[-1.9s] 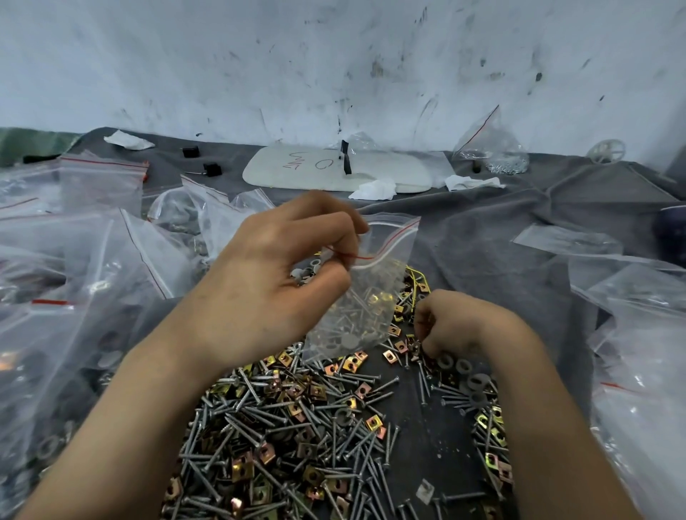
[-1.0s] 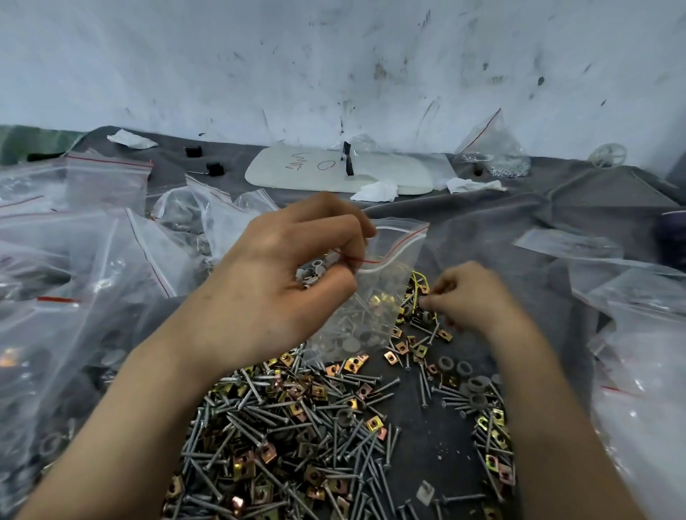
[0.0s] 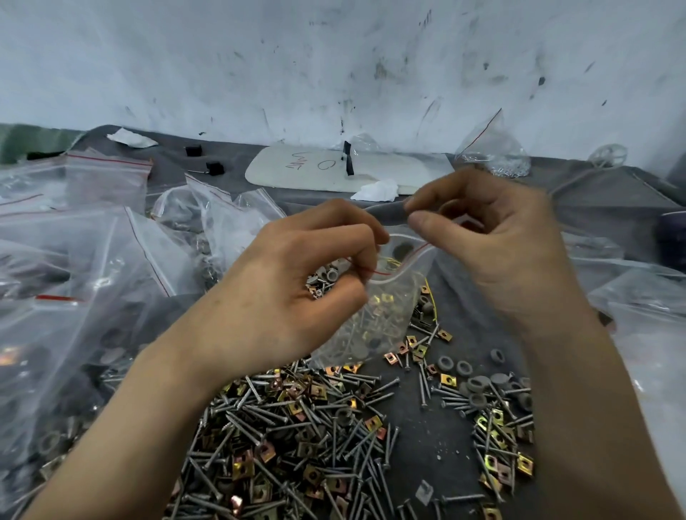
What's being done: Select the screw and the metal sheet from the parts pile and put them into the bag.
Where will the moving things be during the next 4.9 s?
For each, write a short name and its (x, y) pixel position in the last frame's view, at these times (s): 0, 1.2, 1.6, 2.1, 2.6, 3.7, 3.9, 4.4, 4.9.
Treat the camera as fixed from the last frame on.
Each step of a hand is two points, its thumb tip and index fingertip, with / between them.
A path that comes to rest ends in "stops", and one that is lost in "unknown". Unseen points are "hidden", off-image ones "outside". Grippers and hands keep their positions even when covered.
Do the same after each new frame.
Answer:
clear zip bag filled with screws and clips: (375, 300) (368, 300) (349, 281) (338, 271) (352, 293) (345, 271) (345, 272) (348, 278) (370, 289)
brass metal clip: hidden hidden hidden hidden hidden hidden hidden (380, 302) (403, 199)
left hand: (359, 268)/(364, 281) (354, 265)/(359, 278) (336, 241)/(345, 251) (321, 226)/(337, 234) (338, 247)/(357, 258) (327, 232)/(344, 242) (328, 230)/(345, 246) (328, 237)/(349, 249) (345, 251)/(359, 266)
right hand: (402, 215)/(407, 211) (400, 211)/(405, 205) (410, 312)/(404, 314) (390, 338)/(389, 329) (410, 194)/(419, 185) (372, 316)/(364, 308) (374, 312)/(370, 307) (387, 299)/(382, 297) (413, 189)/(402, 182)

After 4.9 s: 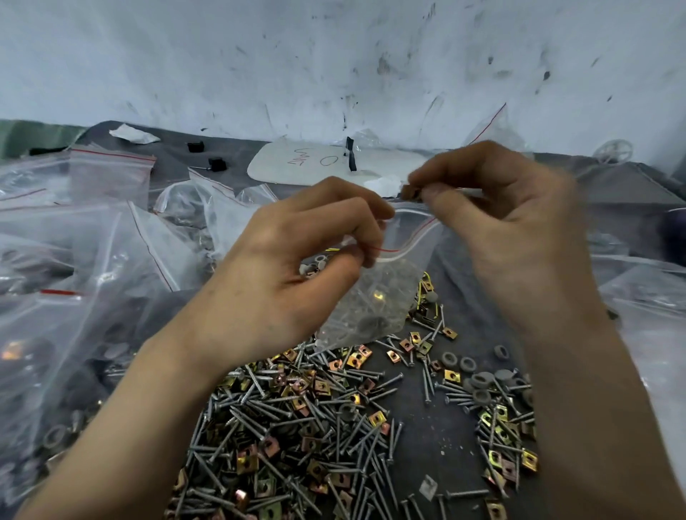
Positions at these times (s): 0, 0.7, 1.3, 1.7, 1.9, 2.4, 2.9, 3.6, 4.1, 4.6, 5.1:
clear zip bag filled with screws and clips: (375, 284) (354, 270) (355, 273) (364, 278) (371, 288) (360, 283) (354, 279) (357, 283) (359, 291) (359, 283) (359, 285)
brass metal clip: hidden hidden hidden (433, 210) (417, 203) hidden hidden hidden hidden hidden hidden
left hand: (350, 245)/(365, 261) (334, 224)/(355, 234) (335, 228)/(356, 242) (342, 232)/(359, 248) (356, 242)/(367, 261) (342, 233)/(363, 247) (336, 229)/(356, 243) (340, 232)/(357, 248) (348, 236)/(361, 253) (342, 236)/(356, 252) (343, 233)/(356, 251)
right hand: (420, 182)/(408, 175) (412, 336)/(403, 327) (417, 331)/(408, 323) (424, 205)/(433, 197) (418, 200)/(424, 191) (417, 256)/(406, 257) (389, 317)/(361, 315) (394, 248)/(401, 240) (387, 216)/(392, 204) (409, 283)/(401, 278) (402, 285)/(404, 278)

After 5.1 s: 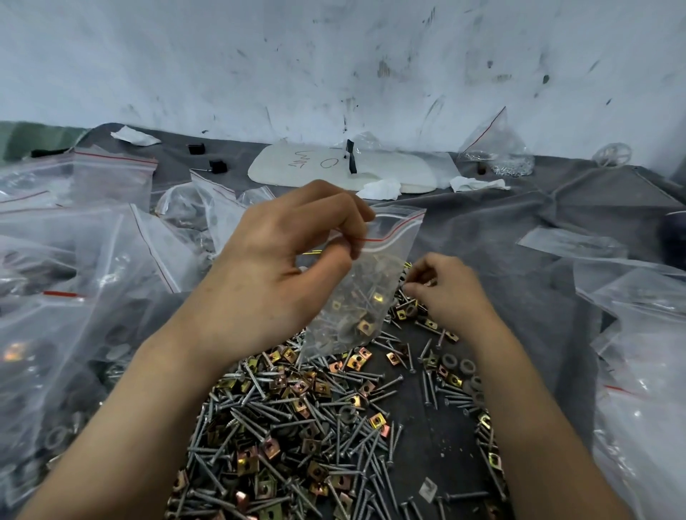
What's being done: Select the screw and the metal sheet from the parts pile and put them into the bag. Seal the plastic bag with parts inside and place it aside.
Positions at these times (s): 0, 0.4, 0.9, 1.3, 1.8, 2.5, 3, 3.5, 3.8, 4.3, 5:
clear zip bag filled with screws and clips: (359, 287) (359, 296) (353, 283) (355, 284) (359, 296) (367, 294) (366, 312) (372, 312) (371, 315) (375, 314) (379, 313)
left hand: (344, 237)/(357, 254) (348, 240)/(360, 255) (337, 234)/(353, 248) (340, 235)/(354, 250) (350, 247)/(360, 264) (351, 234)/(377, 241) (375, 261)/(404, 172) (383, 267)/(402, 185) (380, 264)/(375, 272) (387, 255)/(386, 265) (388, 246)/(380, 282)
right hand: (402, 287)/(404, 281) (405, 205)/(407, 192) (406, 313)/(394, 307) (396, 322)/(397, 315) (434, 214)/(443, 204) (413, 251)/(416, 240) (378, 282)/(379, 274) (373, 275)/(375, 274) (371, 274)/(376, 271) (405, 276)/(406, 279) (412, 257)/(448, 286)

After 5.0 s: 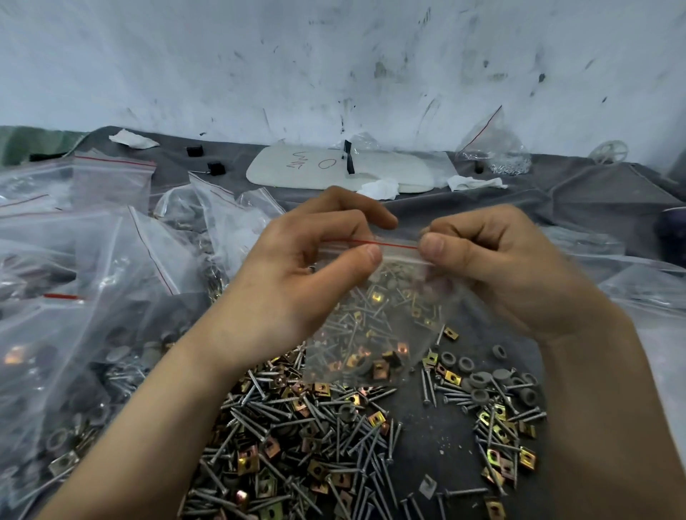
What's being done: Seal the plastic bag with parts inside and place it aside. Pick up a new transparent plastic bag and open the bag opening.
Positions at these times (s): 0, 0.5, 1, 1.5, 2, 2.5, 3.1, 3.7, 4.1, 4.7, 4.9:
clear zip bag filled with screws and clips: (375, 311) (385, 307) (385, 306) (374, 313) (381, 319) (294, 280) (300, 283) (250, 286) stops
second clear zip bag with red seal: hidden hidden hidden hidden hidden hidden (564, 243) (417, 291) (397, 317) (401, 306) (400, 310)
left hand: (384, 245)/(376, 280) (387, 254)/(367, 281) (389, 245)/(368, 281) (392, 249)/(384, 281) (399, 265)/(366, 289) (274, 196)/(254, 235) (262, 236)/(284, 189) (400, 274)/(414, 265) (411, 286)/(407, 238) (385, 286)/(404, 223) (399, 283)/(407, 222)
right hand: (407, 255)/(444, 283) (421, 251)/(409, 266) (443, 230)/(416, 271) (417, 233)/(414, 280) (391, 254)/(404, 281) (493, 259)/(500, 265) (606, 225)/(588, 199) (399, 252)/(396, 210) (376, 246)/(380, 219) (375, 240)/(363, 219) (377, 240)/(363, 217)

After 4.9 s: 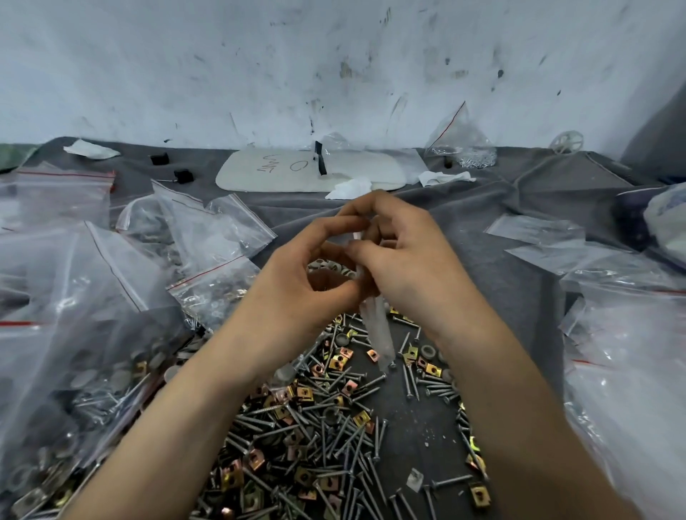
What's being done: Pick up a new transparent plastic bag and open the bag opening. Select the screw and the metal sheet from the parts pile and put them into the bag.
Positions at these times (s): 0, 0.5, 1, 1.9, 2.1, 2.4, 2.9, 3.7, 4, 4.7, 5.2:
second clear zip bag with red seal: (375, 309) (356, 301) (343, 326) (339, 326) (336, 327) (360, 304) (350, 291) (362, 299) (348, 292) (326, 274) (330, 280)
left hand: (372, 282)/(376, 222) (338, 275)/(347, 267) (341, 261)/(331, 286) (308, 301)/(290, 308) (338, 292)/(331, 307) (329, 296)/(342, 308) (336, 265)/(339, 278) (346, 280)/(351, 290) (334, 259)/(336, 273) (302, 242)/(310, 250) (314, 245)/(320, 255)
right hand: (349, 241)/(333, 219) (373, 260)/(358, 248) (407, 215)/(403, 231) (383, 318)/(384, 311) (384, 297)/(388, 289) (378, 240)/(382, 221) (397, 276)/(391, 280) (385, 216)/(398, 199) (393, 197)/(387, 180) (359, 300)/(351, 297) (348, 296)/(347, 297)

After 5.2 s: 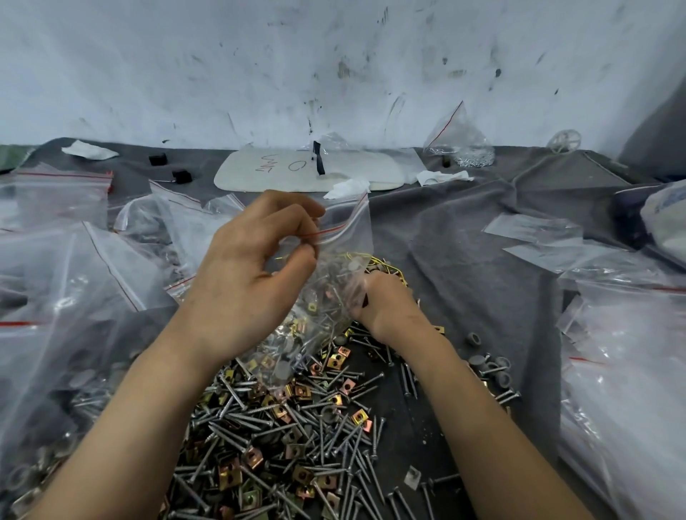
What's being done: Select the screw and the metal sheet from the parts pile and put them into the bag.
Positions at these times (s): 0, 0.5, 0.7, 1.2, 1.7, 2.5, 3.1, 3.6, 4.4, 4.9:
second clear zip bag with red seal: (327, 279) (348, 282) (352, 286) (326, 269) (328, 268) (354, 291) (363, 290) (353, 289) (344, 284) (335, 286)
brass metal clip: hidden (382, 195) (353, 218) hidden hidden hidden hidden hidden hidden hidden
brass metal clip: hidden hidden hidden hidden hidden (380, 233) (352, 233) (362, 215) (357, 216) (358, 210)
brass metal clip: hidden hidden hidden hidden hidden (379, 240) (349, 242) (344, 217) (338, 224) (330, 222)
left hand: (310, 244)/(317, 253) (325, 257)/(332, 271) (325, 259)/(330, 271) (305, 240)/(314, 251) (303, 238)/(313, 251) (364, 253)/(360, 252) (345, 235)/(352, 251) (322, 227)/(337, 239) (339, 231)/(339, 242) (329, 226)/(335, 233)
right hand: (346, 295)/(345, 296) (383, 193)/(389, 187) (357, 207)/(353, 204) (372, 311)/(358, 309) (378, 301)/(374, 295) (382, 240)/(371, 227) (341, 265)/(336, 230) (356, 233)/(344, 208) (358, 211)/(352, 216) (367, 204)/(357, 216)

